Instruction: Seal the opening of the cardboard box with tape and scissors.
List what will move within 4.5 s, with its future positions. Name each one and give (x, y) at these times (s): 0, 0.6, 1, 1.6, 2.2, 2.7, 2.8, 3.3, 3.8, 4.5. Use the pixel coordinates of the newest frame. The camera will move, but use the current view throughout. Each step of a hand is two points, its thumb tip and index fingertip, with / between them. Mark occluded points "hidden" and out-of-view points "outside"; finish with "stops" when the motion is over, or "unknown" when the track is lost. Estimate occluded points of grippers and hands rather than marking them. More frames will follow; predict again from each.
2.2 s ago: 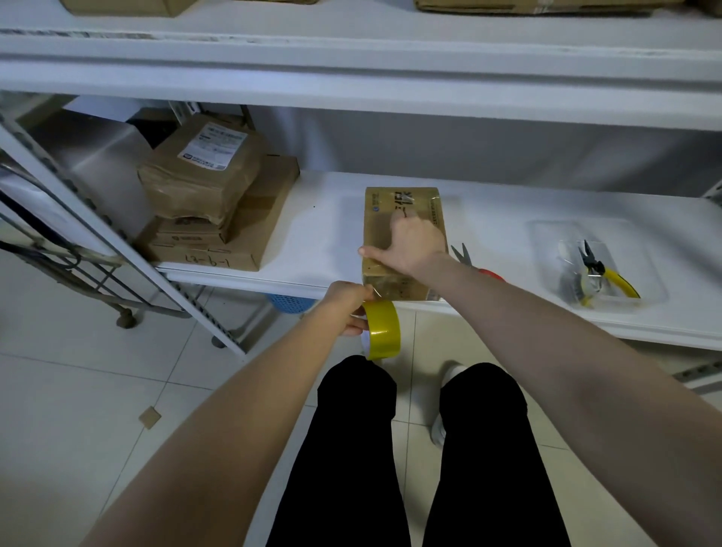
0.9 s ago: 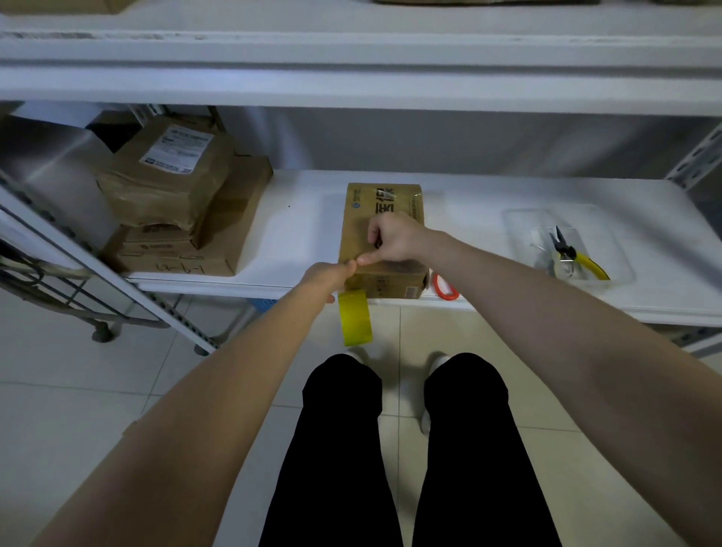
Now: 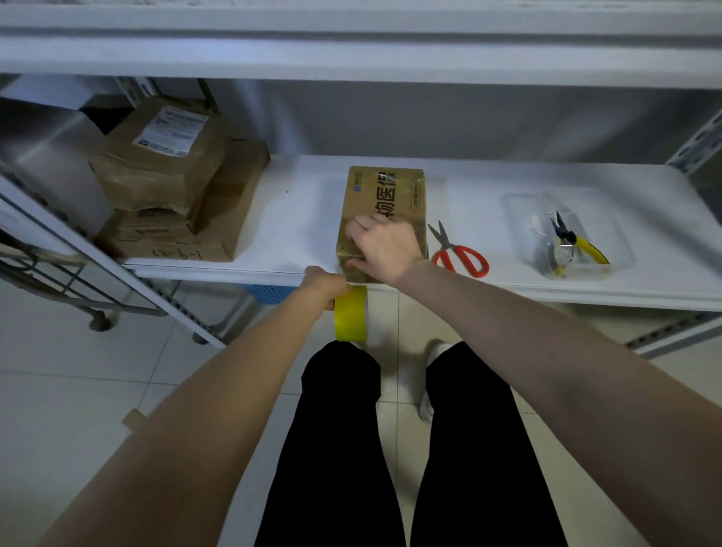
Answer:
yellow tape roll: (351, 314) (350, 304) (348, 307) (345, 312) (339, 316) (344, 322) (343, 322) (334, 329) (329, 331) (322, 318)
red-handled scissors: (455, 253) (455, 253) (455, 253) (476, 260) (502, 336) (403, 298) (398, 296) (397, 305) (458, 316) (451, 253)
left hand: (347, 289)/(327, 279) (348, 281)/(343, 280) (348, 281)/(350, 286) (342, 277)/(340, 280) (334, 283)/(331, 283) (338, 287)/(339, 286) (339, 288)/(341, 285) (340, 289)/(329, 285) (338, 294)/(328, 292) (328, 276)/(321, 282)
right hand: (350, 264)/(357, 236) (354, 280)/(352, 241) (403, 204)/(403, 200) (451, 274)/(472, 266) (445, 324)/(478, 331) (366, 290)/(400, 306) (359, 291)/(394, 304) (368, 304)/(401, 310) (434, 321)/(461, 320) (452, 248)/(454, 250)

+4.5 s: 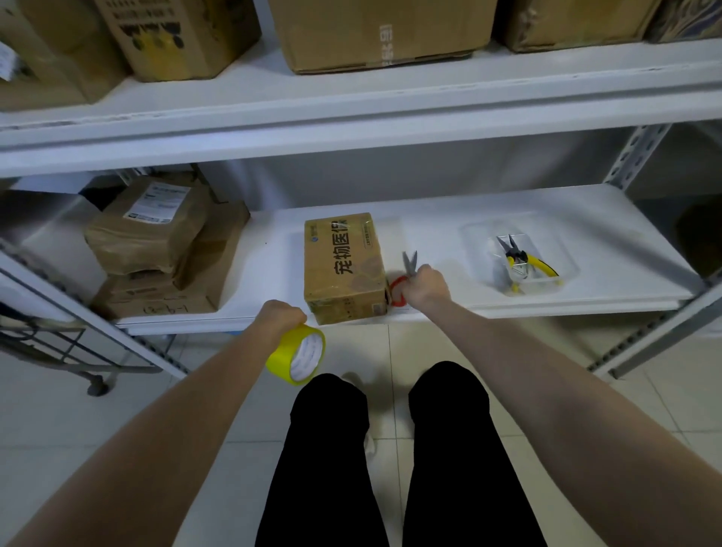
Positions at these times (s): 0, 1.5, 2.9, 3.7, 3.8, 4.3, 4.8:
small cardboard box with large black Chinese characters: (344, 266) (344, 266) (344, 266) (344, 266) (344, 266) (322, 262) (327, 262)
yellow tape roll: (297, 354) (288, 333) (325, 357) (336, 348) stops
left hand: (300, 315)/(293, 321) (286, 297)/(285, 299) (341, 318)/(332, 309) (341, 315)/(331, 323) (340, 315)/(330, 321) (331, 314)/(318, 307) (331, 301)/(333, 288)
right hand: (411, 278)/(415, 279) (311, 256)/(317, 279) (342, 281)/(344, 285) (342, 272)/(347, 274) (343, 272)/(346, 275) (339, 281)/(361, 246) (337, 278)/(337, 271)

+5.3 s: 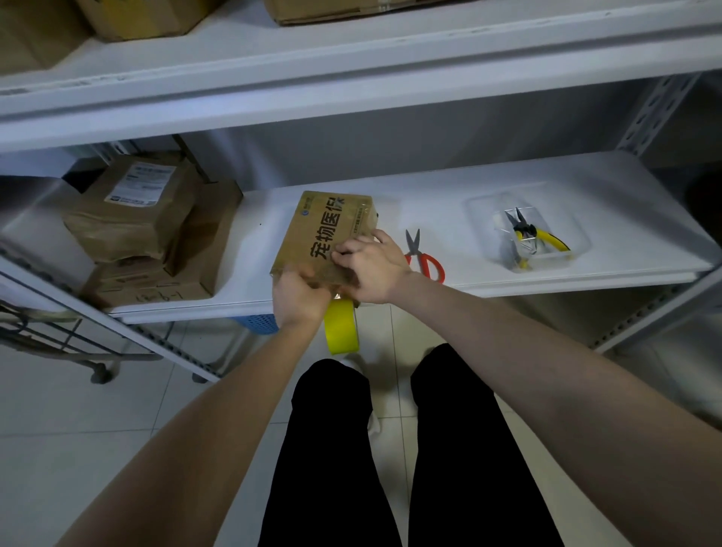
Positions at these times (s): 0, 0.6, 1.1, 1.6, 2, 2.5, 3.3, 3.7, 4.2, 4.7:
yellow tape roll: (341, 326) (326, 336) (335, 336) (337, 332) (337, 333) (338, 334) (331, 338) (312, 346) (324, 323) (301, 321)
red-handled scissors: (421, 258) (421, 258) (421, 258) (408, 260) (412, 269) (422, 309) (379, 300) (400, 306) (430, 259) (406, 253)
left hand: (320, 286)/(314, 274) (339, 309)/(326, 303) (338, 304)/(339, 304) (340, 297)/(337, 297) (330, 299)/(332, 297) (334, 297)/(332, 296) (334, 306)/(333, 303) (317, 305)/(313, 306) (338, 280)/(330, 280) (314, 287)/(314, 278)
right hand: (337, 289)/(333, 255) (337, 289)/(339, 259) (342, 291)/(347, 281) (411, 262)/(428, 256) (412, 277)/(426, 277) (397, 305)/(426, 315) (358, 304)/(387, 308) (368, 321)/(400, 317) (427, 264)/(440, 268) (315, 277)/(320, 247)

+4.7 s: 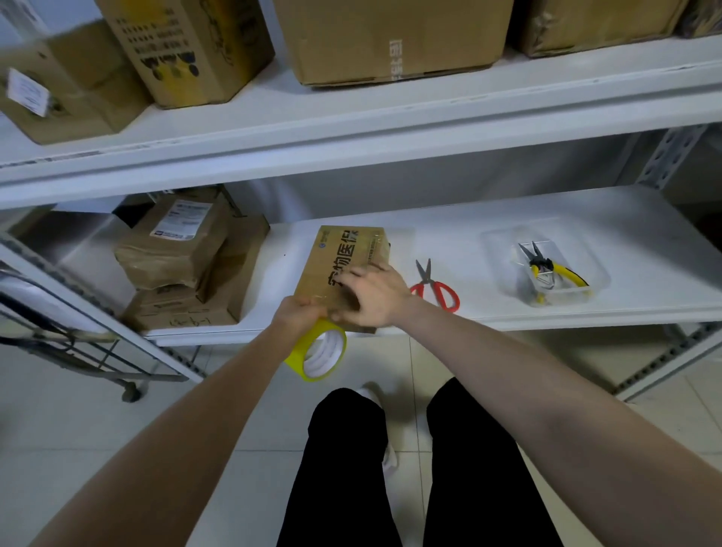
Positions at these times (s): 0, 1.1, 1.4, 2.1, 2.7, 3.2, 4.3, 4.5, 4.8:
yellow tape roll: (317, 350) (324, 338) (320, 325) (334, 296) (254, 277) (249, 288) (263, 285) stops
left hand: (331, 317)/(331, 309) (332, 303)/(330, 301) (324, 289)/(322, 288) (336, 272)/(322, 255) (253, 275)/(248, 245) (246, 285)/(253, 282) (284, 292)/(288, 292) (278, 263)/(287, 267) (307, 279)/(304, 292)
right hand: (332, 308)/(338, 280) (379, 324)/(374, 311) (355, 298)/(358, 300) (341, 252)/(342, 262) (259, 255)/(271, 268) (273, 268)/(273, 274) (345, 246)/(344, 225) (356, 243)/(372, 223) (352, 267)/(372, 274)

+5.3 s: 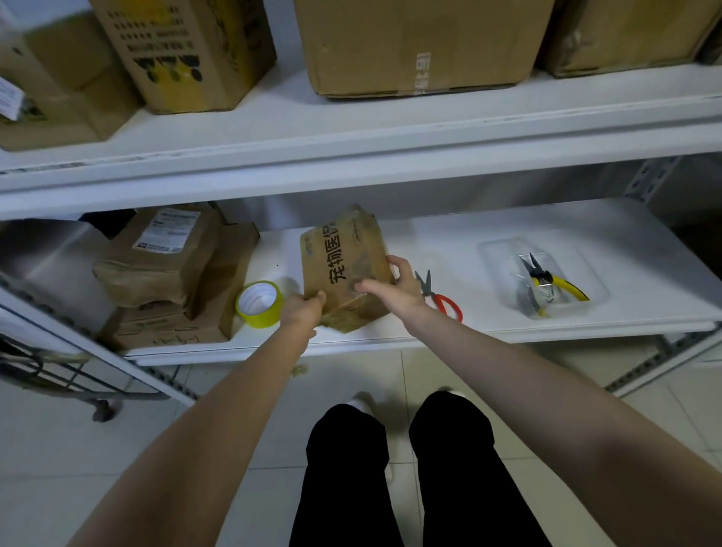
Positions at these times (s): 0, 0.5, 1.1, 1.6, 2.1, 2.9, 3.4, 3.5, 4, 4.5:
small cardboard box with large black Chinese characters: (346, 268) (348, 289) (365, 278) (369, 278) (357, 280) (345, 285) (348, 278) stops
red-handled scissors: (437, 300) (437, 300) (437, 300) (437, 300) (437, 300) (420, 304) (424, 302) (424, 304) (483, 252) (474, 287)
left hand: (323, 293)/(316, 300) (375, 265)/(337, 277) (343, 262)/(360, 279) (335, 299)/(334, 299) (355, 283)/(340, 261) (381, 279)/(331, 264) (392, 290)/(331, 255) (392, 278)/(343, 246) (449, 263)/(450, 249) (434, 275)/(439, 266)
right hand: (352, 284)/(385, 260) (360, 303)/(375, 262) (402, 264)/(388, 293) (382, 278)/(400, 267) (361, 300)/(380, 264) (423, 306)/(419, 301) (425, 309)/(442, 294) (429, 309)/(435, 284) (473, 271)/(489, 278) (467, 299)/(482, 296)

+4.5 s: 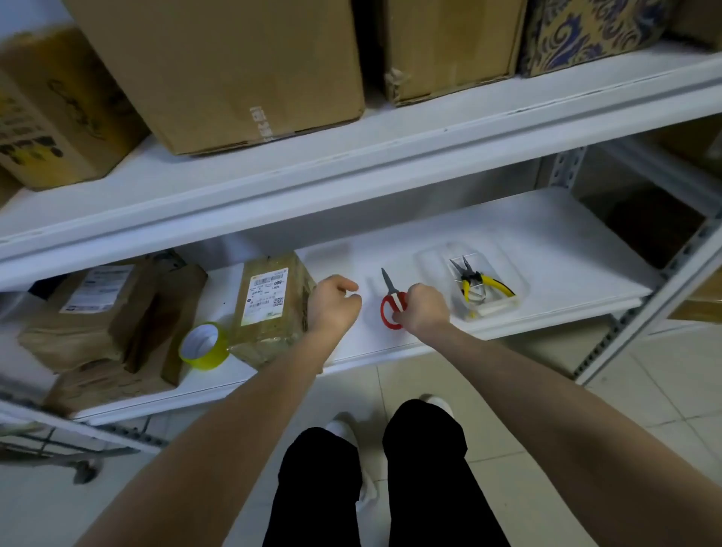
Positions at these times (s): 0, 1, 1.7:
small cardboard box with large black Chinese characters: (272, 307) (281, 305) (305, 300)
red-handled scissors: (393, 302) (128, 347) (205, 336)
left hand: (350, 297)/(355, 287) (207, 323)/(212, 332) (260, 326)/(253, 340)
right hand: (393, 314)/(405, 308) (240, 324)/(286, 265) (273, 317)/(314, 263)

